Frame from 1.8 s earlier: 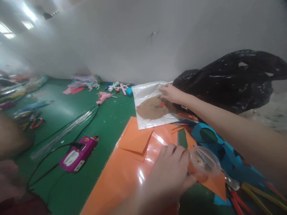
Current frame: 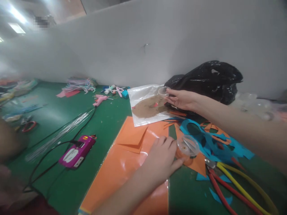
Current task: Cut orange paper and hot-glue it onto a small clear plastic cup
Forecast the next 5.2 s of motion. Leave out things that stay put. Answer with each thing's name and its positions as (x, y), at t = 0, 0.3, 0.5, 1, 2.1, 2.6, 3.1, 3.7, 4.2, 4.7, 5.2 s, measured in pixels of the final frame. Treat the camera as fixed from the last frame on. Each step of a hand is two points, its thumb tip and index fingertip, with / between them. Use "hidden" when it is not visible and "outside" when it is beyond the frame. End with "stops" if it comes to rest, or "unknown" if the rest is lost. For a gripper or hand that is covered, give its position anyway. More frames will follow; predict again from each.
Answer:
small clear plastic cup: (163, 93) (160, 96) (157, 98) (157, 99) (196, 135) (197, 136) (199, 137) (196, 142) (195, 142) (195, 140) (194, 143)
right hand: (165, 91)/(166, 92) (161, 93)/(159, 94) (159, 97)/(156, 97) (159, 98)/(159, 99) (199, 138)/(189, 136) unknown

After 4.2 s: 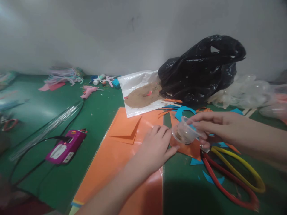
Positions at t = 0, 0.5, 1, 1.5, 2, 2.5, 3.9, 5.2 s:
right hand: (186, 128)/(186, 127) (188, 124)/(188, 126) (186, 126)/(187, 128) (194, 129)/(186, 128) (191, 125)/(185, 126) (185, 120)/(202, 136) (188, 118)/(199, 133) (190, 121)/(184, 124)

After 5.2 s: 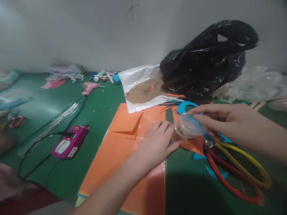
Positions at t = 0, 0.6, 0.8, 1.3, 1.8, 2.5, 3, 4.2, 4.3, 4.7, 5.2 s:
small clear plastic cup: (191, 125) (178, 104) (159, 84) (157, 82) (157, 82) (157, 82) (157, 82) hidden hidden hidden hidden
triangular piece of orange paper: (196, 144) (196, 144) (196, 144) (196, 144) (196, 144) (196, 144) (196, 144) (270, 162) (265, 160) (268, 167) (256, 163)
left hand: (182, 142)/(174, 136) (183, 142)/(174, 134) (183, 142)/(173, 135) (182, 143)/(174, 134) (181, 145)/(177, 125) (128, 125)/(131, 124) (132, 124)/(133, 124) (259, 174)/(254, 172) (255, 175)/(251, 163) (264, 171)/(234, 150) (259, 166)/(230, 162)
right hand: (193, 115)/(187, 119) (177, 97)/(176, 102) (162, 81)/(161, 84) (183, 92)/(180, 93) unknown

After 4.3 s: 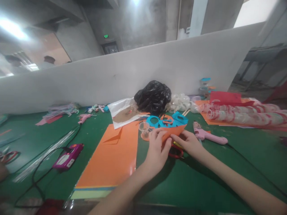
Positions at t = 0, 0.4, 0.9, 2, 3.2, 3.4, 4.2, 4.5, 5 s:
triangular piece of orange paper: (173, 132) (176, 135) (175, 136) (173, 136) (171, 133) (172, 137) (170, 139) (169, 137) (168, 136)
left hand: (169, 139)/(169, 135) (169, 135)/(166, 133) (169, 134)/(166, 139) (166, 131)/(165, 137) (165, 131)/(164, 135) (165, 131)/(164, 134) (168, 137)/(168, 137) stops
right hand: (171, 135)/(167, 133) (175, 132)/(172, 131) (172, 133)/(173, 134) (173, 132)/(179, 142) (173, 132)/(174, 130) (174, 131)/(173, 130) (171, 137)/(169, 136) (171, 136)/(169, 129) (171, 135)/(175, 141)

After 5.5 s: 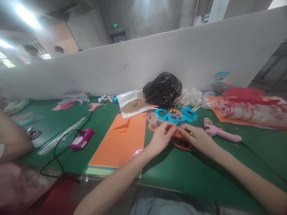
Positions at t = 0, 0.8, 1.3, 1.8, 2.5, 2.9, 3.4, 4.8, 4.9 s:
triangular piece of orange paper: (177, 131) (176, 131) (176, 129) (176, 128) (176, 128) (175, 129) (175, 128) (183, 137) (184, 140)
left hand: (176, 128)/(177, 129) (175, 126)/(176, 129) (174, 127)/(175, 129) (173, 124)/(172, 127) (173, 124)/(173, 127) (172, 123)/(171, 128) (171, 122)/(171, 127) (181, 131)/(177, 139) (182, 133)/(177, 141)
right hand: (179, 130)/(180, 136) (177, 130)/(177, 133) (177, 129)/(177, 131) (179, 126)/(183, 134) (179, 125)/(184, 136) (179, 126)/(182, 136) (178, 127)/(181, 135) (178, 129)/(182, 135) (178, 130)/(184, 136)

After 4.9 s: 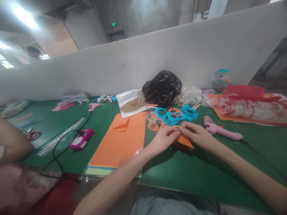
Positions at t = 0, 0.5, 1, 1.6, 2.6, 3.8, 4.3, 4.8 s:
triangular piece of orange paper: (184, 139) (184, 140) (185, 133) (180, 127) (171, 120) (165, 116) (168, 116) (163, 112)
scissors with red and yellow handles: (179, 145) (179, 145) (179, 145) (179, 145) (179, 134) (198, 113) (196, 118) hidden
left hand: (182, 132)/(177, 140) (180, 130)/(178, 136) (180, 127)/(177, 133) (177, 122)/(172, 130) (171, 125)/(171, 126) (168, 117)/(164, 124) (171, 121)/(167, 124) (166, 118)/(163, 122)
right hand: (177, 129)/(183, 135) (178, 129)/(185, 136) (182, 123)/(189, 131) (184, 120)/(186, 127) (177, 136)/(179, 133) (191, 114)/(191, 124) (183, 123)/(188, 126) unknown

